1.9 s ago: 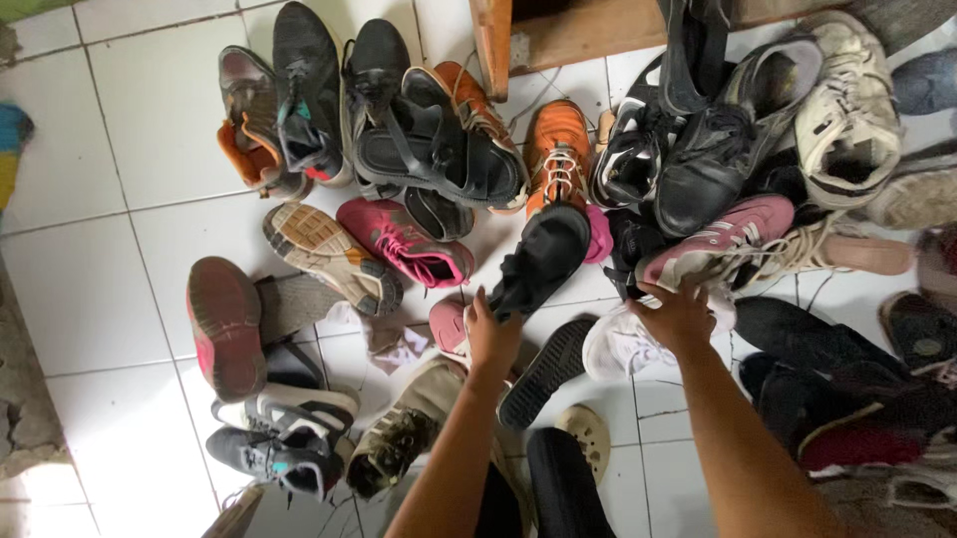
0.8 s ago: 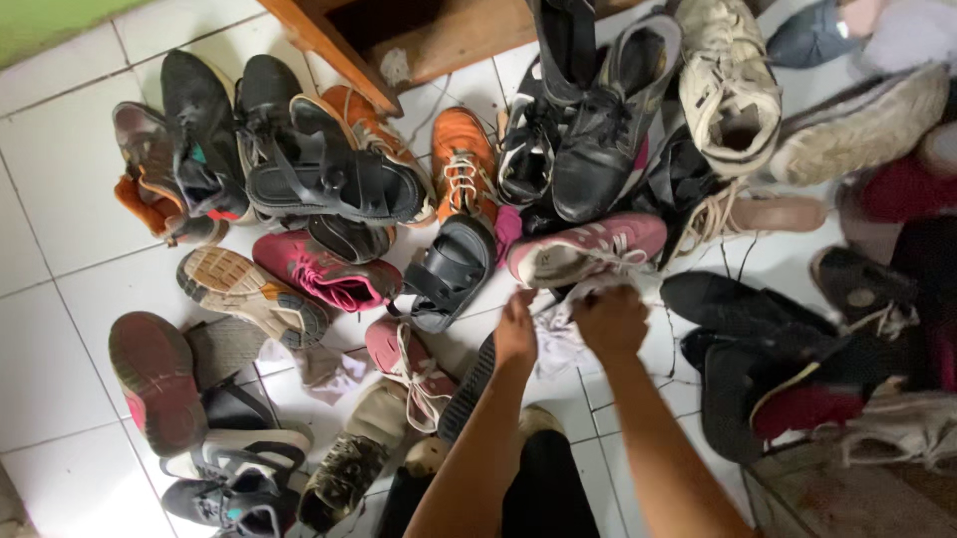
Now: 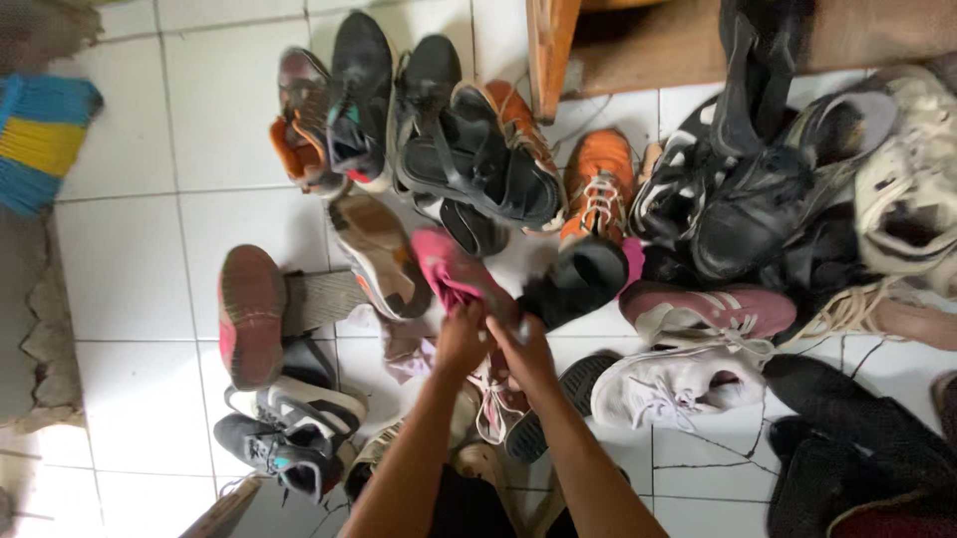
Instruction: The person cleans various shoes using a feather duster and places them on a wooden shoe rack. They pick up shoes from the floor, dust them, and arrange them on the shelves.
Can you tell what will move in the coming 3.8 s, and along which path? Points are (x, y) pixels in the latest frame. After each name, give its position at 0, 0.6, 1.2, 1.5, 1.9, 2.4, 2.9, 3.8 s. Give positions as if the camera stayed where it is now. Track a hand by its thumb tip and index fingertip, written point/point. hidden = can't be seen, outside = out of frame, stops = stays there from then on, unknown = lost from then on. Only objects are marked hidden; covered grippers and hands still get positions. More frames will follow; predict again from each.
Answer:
bright pink and grey sneaker: (464, 281) (613, 352) hidden hidden hidden hidden hidden hidden
left hand: (486, 340)/(478, 321) (596, 418)/(513, 364) outside unknown
right hand: (491, 328)/(518, 317) (589, 380)/(582, 398) unknown

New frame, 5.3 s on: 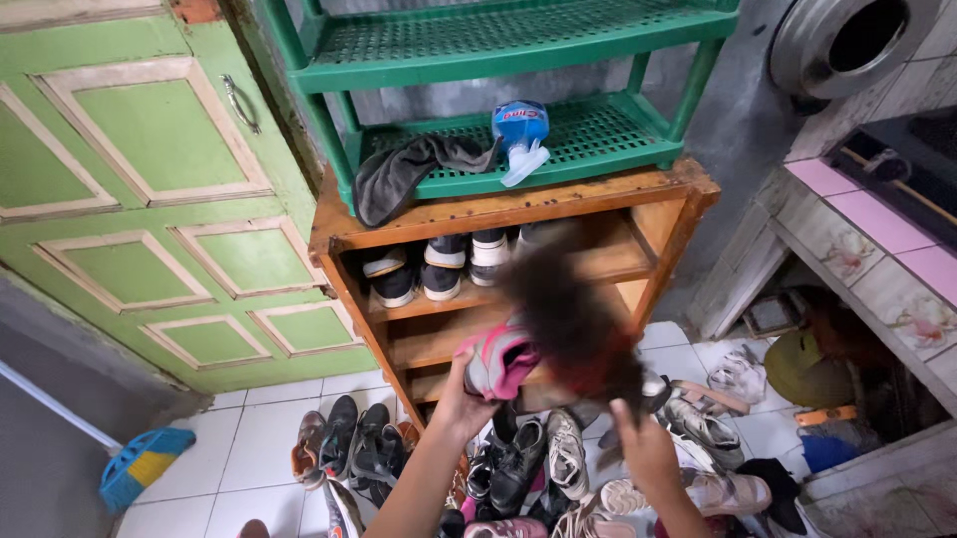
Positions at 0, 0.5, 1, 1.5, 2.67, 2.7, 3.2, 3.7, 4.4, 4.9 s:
bright pink and grey sneaker: (501, 362) (504, 365) (521, 355) (490, 356) (485, 350) (490, 350) (517, 332) (553, 322) (625, 258) (625, 243)
brown feather duster: (576, 329) (589, 344) (633, 349) (612, 350) (595, 308) (602, 312) (650, 230) (567, 149) stops
left hand: (465, 350)/(490, 350) (460, 366)/(491, 367) (486, 354)/(446, 332) (461, 349)/(447, 346) (418, 364)/(454, 357) (418, 365)/(454, 360) (443, 365)/(487, 360) (502, 363)/(541, 351) (592, 318)/(610, 332) (570, 359)/(587, 360)
right hand: (622, 407)/(623, 429) (629, 414)/(631, 426) (654, 406)/(648, 437) (635, 401)/(639, 432) (621, 382)/(620, 403) (627, 380)/(626, 404) (656, 311)/(654, 324) (586, 328)/(607, 295) (636, 278)/(641, 258) (622, 328)/(633, 321)

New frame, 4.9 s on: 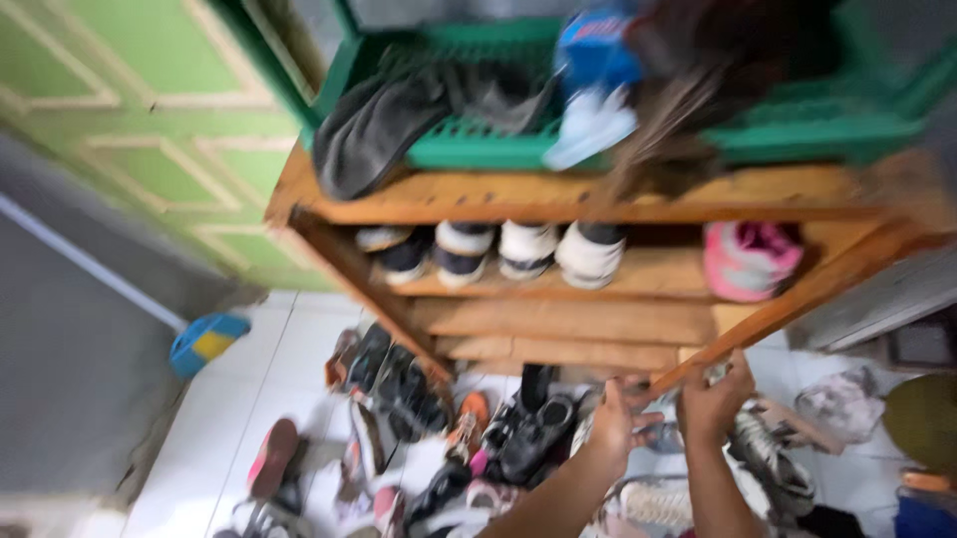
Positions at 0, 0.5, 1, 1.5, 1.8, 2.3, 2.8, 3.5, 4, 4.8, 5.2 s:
bright pink and grey sneaker: (274, 457) (274, 457) (274, 457) (274, 457) (274, 457) (301, 423) (331, 428) (266, 455) (310, 465) (512, 429) (462, 445)
brown feather duster: (703, 82) (703, 82) (703, 82) (703, 82) (703, 82) (703, 82) (703, 82) (703, 82) (703, 82) (746, 35) (736, 106)
left hand: (614, 379)/(638, 382) (491, 420)/(517, 419) (293, 424)/(314, 415) (287, 409)/(275, 398) (315, 416)/(298, 398) (317, 429)/(303, 422) (342, 437)/(344, 423) (282, 451)/(314, 445) (354, 416)/(394, 406) (478, 403)/(530, 413) (438, 401)/(492, 399)
right hand: (700, 357)/(720, 349) (564, 441)/(585, 425) (340, 442)/(358, 420) (291, 427)/(308, 403) (304, 421)/(321, 400) (307, 438)/(332, 418) (344, 460)/(368, 451) (307, 510)/(337, 469) (403, 462)/(409, 453) (690, 127)/(765, 73) (739, 220)/(774, 183)

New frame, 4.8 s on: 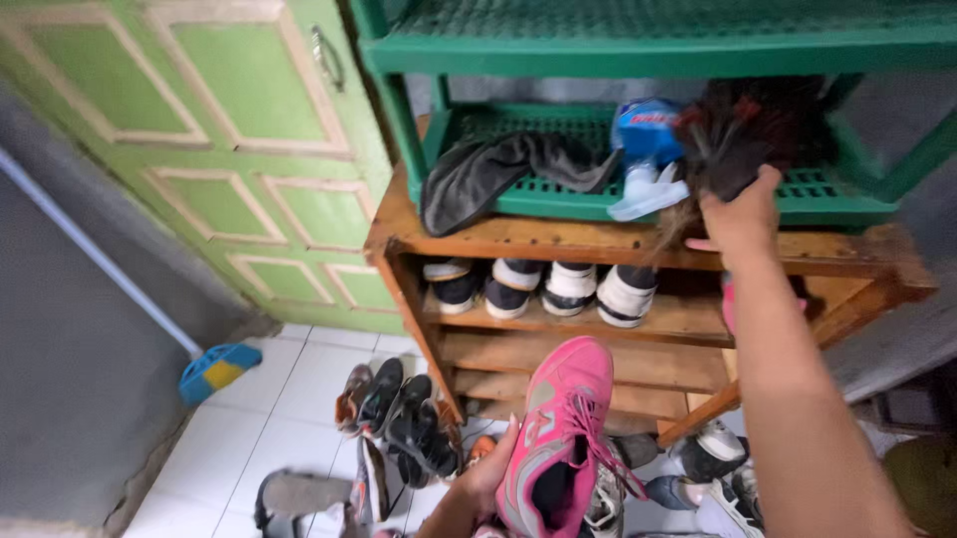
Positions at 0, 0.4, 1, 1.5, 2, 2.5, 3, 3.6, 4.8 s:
bright pink and grey sneaker: (556, 433) (516, 444) (425, 462) (361, 492) (381, 459) (392, 445) (344, 460) (330, 462) (366, 482)
brown feather duster: (740, 142) (737, 189) (546, 368) (434, 375) (517, 347) (550, 355) (473, 374) (536, 351) (472, 377)
left hand: (514, 420)/(559, 433) (482, 414)/(526, 418) (417, 419)/(461, 426) (385, 403)/(423, 406) (414, 406)/(429, 383) (408, 394)/(446, 410) (386, 412)/(417, 410) (367, 421)/(408, 434) (400, 403)/(435, 415)
right hand: (698, 202)/(754, 168) (738, 273)/(763, 248) (581, 454)/(590, 455) (505, 432)/(510, 412) (548, 424)/(554, 406) (567, 436)/(570, 414) (531, 465)/(538, 447) (543, 437)/(551, 418) (531, 457)/(539, 431)

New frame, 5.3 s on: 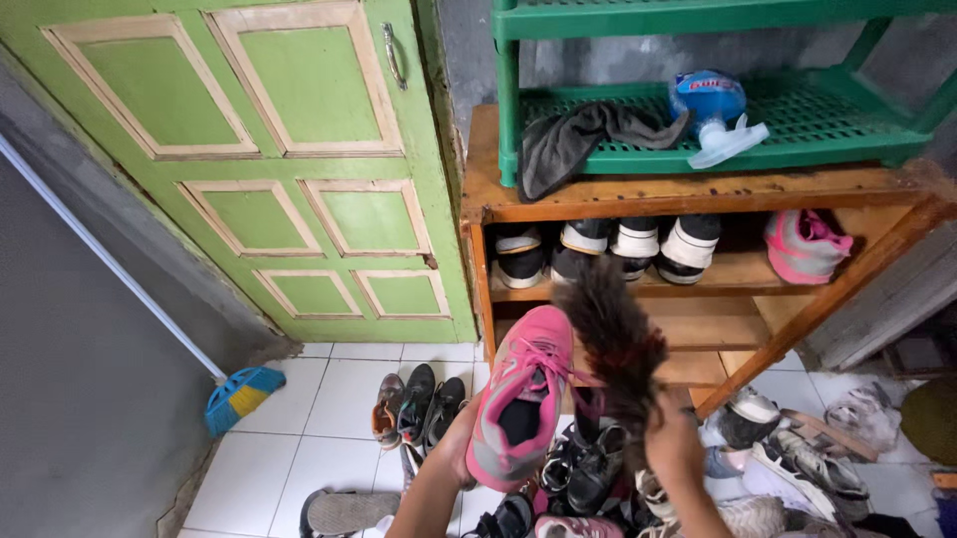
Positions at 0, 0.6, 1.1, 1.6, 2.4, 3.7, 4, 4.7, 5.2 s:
bright pink and grey sneaker: (520, 398) (494, 400) (486, 386) (489, 397) (483, 417) (502, 378) (479, 384) (568, 387) (582, 396)
brown feather duster: (616, 341) (557, 363) (559, 350) (547, 338) (534, 357) (594, 374) (566, 365) (656, 326) (709, 305)
left hand: (494, 384)/(523, 395) (488, 385)/(525, 385) (458, 364)/(497, 383) (455, 373)/(476, 373) (469, 396)/(497, 403) (488, 374)/(492, 374) (474, 381)/(472, 372) (528, 442)/(526, 393) (491, 389)/(522, 385)
right hand: (650, 409)/(652, 388) (618, 433)/(622, 422) (606, 430)/(609, 409) (603, 412)/(605, 405) (599, 422)/(598, 408) (633, 447)/(639, 443) (635, 428)/(641, 431) (642, 380)/(626, 406) (647, 384)/(637, 391)

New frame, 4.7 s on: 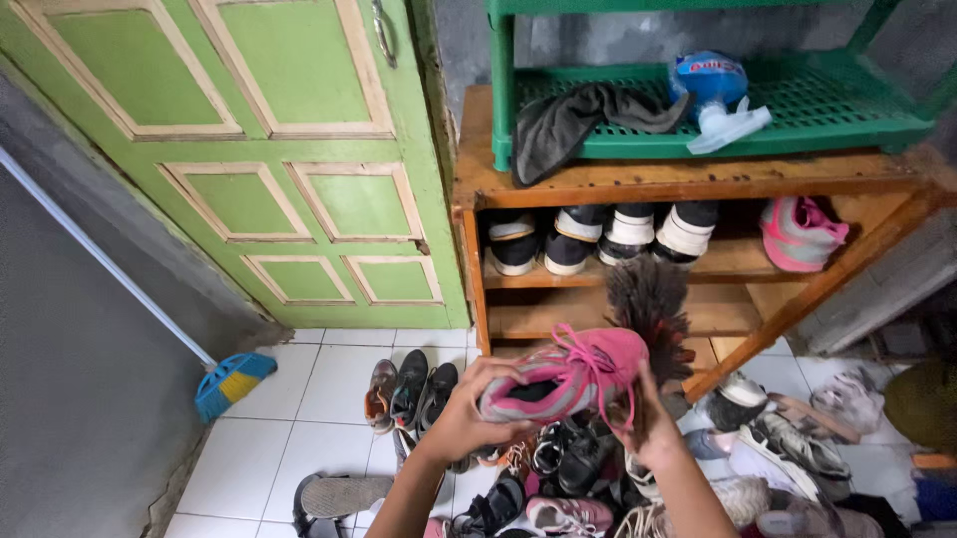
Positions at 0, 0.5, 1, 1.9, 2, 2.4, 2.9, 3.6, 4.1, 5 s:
bright pink and grey sneaker: (801, 233) (801, 233) (801, 233) (801, 233) (801, 233) (801, 233) (801, 233) (801, 233) (801, 233) (805, 253)
bright pink and grey sneaker: (564, 378) (578, 387) (524, 375) (524, 366) (514, 377) (537, 379) (617, 362) (731, 300) (738, 278) (738, 259)
brown feather duster: (652, 317) (705, 296) (614, 340) (626, 318) (558, 346) (609, 344) (823, 140) (743, 170) stops
left hand: (525, 435)/(523, 386) (487, 381)/(518, 376) (495, 376)/(487, 360) (469, 377)/(498, 384) (469, 375)/(499, 381) (486, 369)/(510, 371) (538, 371)/(579, 382) (677, 342)/(729, 352) (744, 336)/(701, 300) (753, 289)/(719, 255)
right hand: (638, 371)/(621, 397) (642, 375)/(632, 382) (637, 401)/(636, 428) (638, 386)/(639, 395) (613, 412)/(619, 403) (646, 410)/(651, 439) (821, 206)/(854, 203) (722, 361)/(747, 345) (770, 276)/(787, 251) (789, 278)/(800, 257)

